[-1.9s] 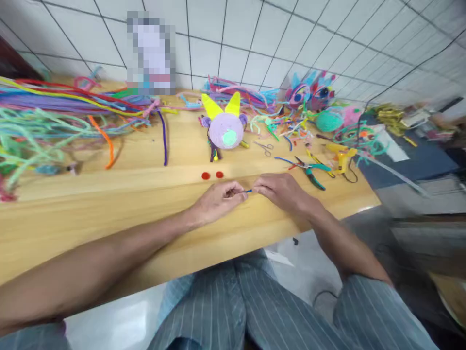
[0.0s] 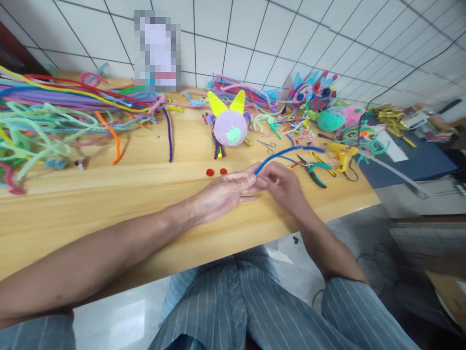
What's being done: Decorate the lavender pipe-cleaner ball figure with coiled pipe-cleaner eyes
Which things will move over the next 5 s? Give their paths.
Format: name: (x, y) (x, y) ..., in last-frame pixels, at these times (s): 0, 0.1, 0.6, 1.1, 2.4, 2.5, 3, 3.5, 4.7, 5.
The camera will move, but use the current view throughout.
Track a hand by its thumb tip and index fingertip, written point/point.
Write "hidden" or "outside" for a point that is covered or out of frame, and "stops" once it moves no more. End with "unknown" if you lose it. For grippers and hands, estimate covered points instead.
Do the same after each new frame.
blue pipe cleaner: (285, 151) (272, 144) (251, 200) (268, 197) (275, 183) (271, 195) (258, 201) (267, 198) (262, 226) (264, 216)
left hand: (260, 178)/(260, 184) (256, 175)/(256, 177) (255, 202)/(246, 214) (248, 195)/(240, 208) (255, 195)/(254, 197) (257, 192)/(255, 191) (261, 191)/(246, 197) (259, 188)/(250, 196) (263, 200)/(261, 191) (259, 180)/(256, 183)
right hand: (259, 172)/(261, 181) (298, 156)/(296, 168) (251, 200)/(252, 205) (283, 196)/(283, 202) (279, 181)/(270, 185) (271, 186)/(265, 185) (254, 194)/(249, 183) (263, 192)/(259, 179) (246, 214)/(239, 206) (252, 211)/(244, 173)

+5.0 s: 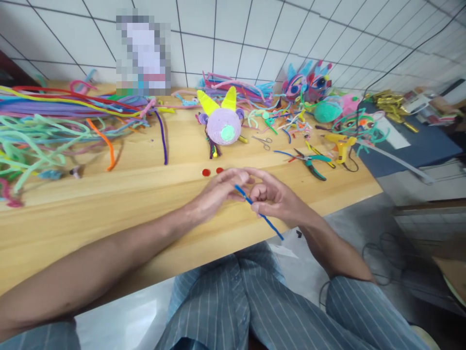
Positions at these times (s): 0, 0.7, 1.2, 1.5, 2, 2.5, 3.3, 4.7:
blue pipe cleaner: (261, 213) (264, 188) (249, 179) (258, 180) (239, 166) (239, 167) (242, 174) (240, 168)
left hand: (253, 177)/(252, 180) (260, 192)/(241, 198) (247, 178)/(240, 188) (245, 187)/(241, 192) (240, 167)/(233, 175) (238, 170)/(234, 167) (239, 178)/(236, 182) (237, 166)/(233, 173)
right hand: (248, 209)/(238, 171) (258, 190)/(252, 189) (255, 180)/(257, 185) (254, 181)/(252, 184) (241, 168)/(245, 172) (242, 167)/(245, 171) (245, 173)/(246, 174) (238, 170)/(242, 173)

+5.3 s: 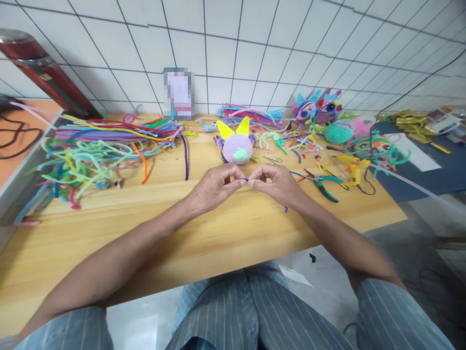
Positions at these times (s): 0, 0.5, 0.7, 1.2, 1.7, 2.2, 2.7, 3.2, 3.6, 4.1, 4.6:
blue pipe cleaner: (246, 180) (251, 190) (248, 185) (262, 186) (243, 182) (257, 189) (244, 184) (251, 188) (240, 187) (248, 190) (241, 187)
left hand: (244, 182)/(241, 186) (243, 168)/(235, 174) (234, 158)/(231, 171) (237, 174)/(233, 178) (233, 158)/(229, 168) (234, 174)/(230, 178) (234, 159)/(231, 171) (236, 174)/(230, 177) (235, 164)/(230, 173) (235, 175)/(231, 179) (239, 168)/(232, 175)
right hand: (247, 182)/(252, 185) (236, 173)/(243, 178) (234, 170)/(241, 176) (239, 175)/(245, 177) (233, 168)/(237, 173) (238, 175)/(241, 178) (234, 169)/(239, 176) (235, 175)/(239, 179) (231, 172)/(237, 178) (236, 178)/(240, 181) (234, 173)/(237, 178)

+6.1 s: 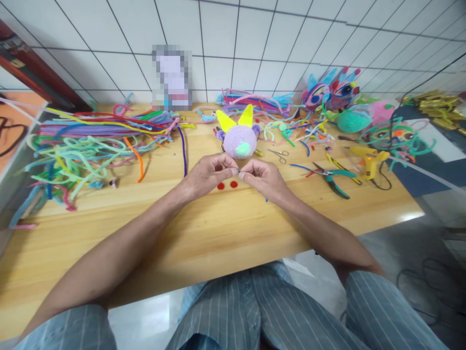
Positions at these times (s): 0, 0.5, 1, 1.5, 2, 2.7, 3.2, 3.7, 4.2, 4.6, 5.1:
blue pipe cleaner: (239, 174) (249, 188) (240, 169) (243, 175) (245, 178) (246, 187) (241, 182) (245, 183) (242, 182) (246, 186) (248, 186)
left hand: (239, 173)/(234, 174) (240, 167)/(234, 172) (239, 168)/(235, 170) (238, 162)/(235, 170) (239, 169)/(234, 170) (238, 173)/(234, 173) (238, 165)/(233, 173) (240, 169)/(235, 173) (241, 168)/(236, 173) (240, 168)/(235, 174) (244, 172)/(235, 175)

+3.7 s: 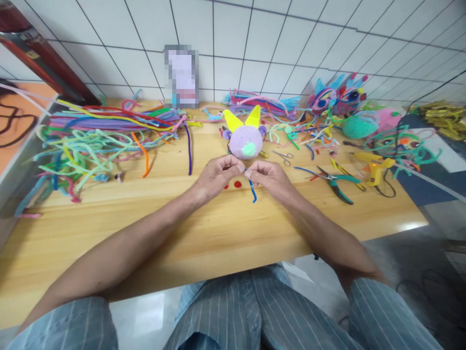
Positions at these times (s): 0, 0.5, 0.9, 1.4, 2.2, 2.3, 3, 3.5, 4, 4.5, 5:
blue pipe cleaner: (250, 183) (247, 182) (251, 186) (254, 186) (247, 173) (249, 184) (242, 170) (256, 181) (235, 157) (245, 167) (234, 153)
left hand: (247, 169)/(241, 172) (248, 168)/(242, 172) (247, 168)/(241, 173) (251, 171)/(241, 174) (250, 163)/(242, 171) (252, 171)/(241, 173) (245, 158)/(244, 167) (246, 163)/(242, 166) (238, 147)/(235, 156) (241, 154)/(237, 157) (235, 143)/(230, 153)
right hand: (243, 174)/(248, 179) (242, 176)/(250, 182) (243, 175)/(248, 180) (245, 174)/(250, 180) (242, 174)/(250, 180) (244, 174)/(250, 180) (242, 173)/(249, 179) (244, 167)/(250, 173) (237, 159)/(245, 165) (236, 160)/(246, 166) (228, 156)/(242, 166)

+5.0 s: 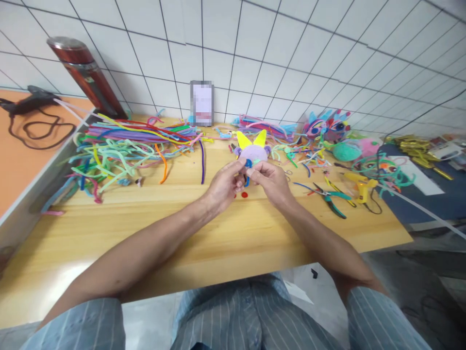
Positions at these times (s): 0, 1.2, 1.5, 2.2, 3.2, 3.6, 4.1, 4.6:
blue pipe cleaner: (248, 166) (258, 189) (256, 185) (261, 187) (258, 188) (250, 184) (258, 187) (247, 183)
left hand: (250, 159)/(244, 167) (261, 175)/(252, 176) (257, 169)/(247, 175) (259, 172)/(252, 174) (259, 173)/(249, 177) (252, 165)/(245, 172) (258, 170)/(250, 176) (254, 170)/(248, 174)
right hand: (245, 169)/(253, 178) (250, 180)/(259, 185) (250, 177)/(255, 182) (252, 177)/(258, 182) (252, 178)/(256, 183) (247, 174)/(251, 181) stops

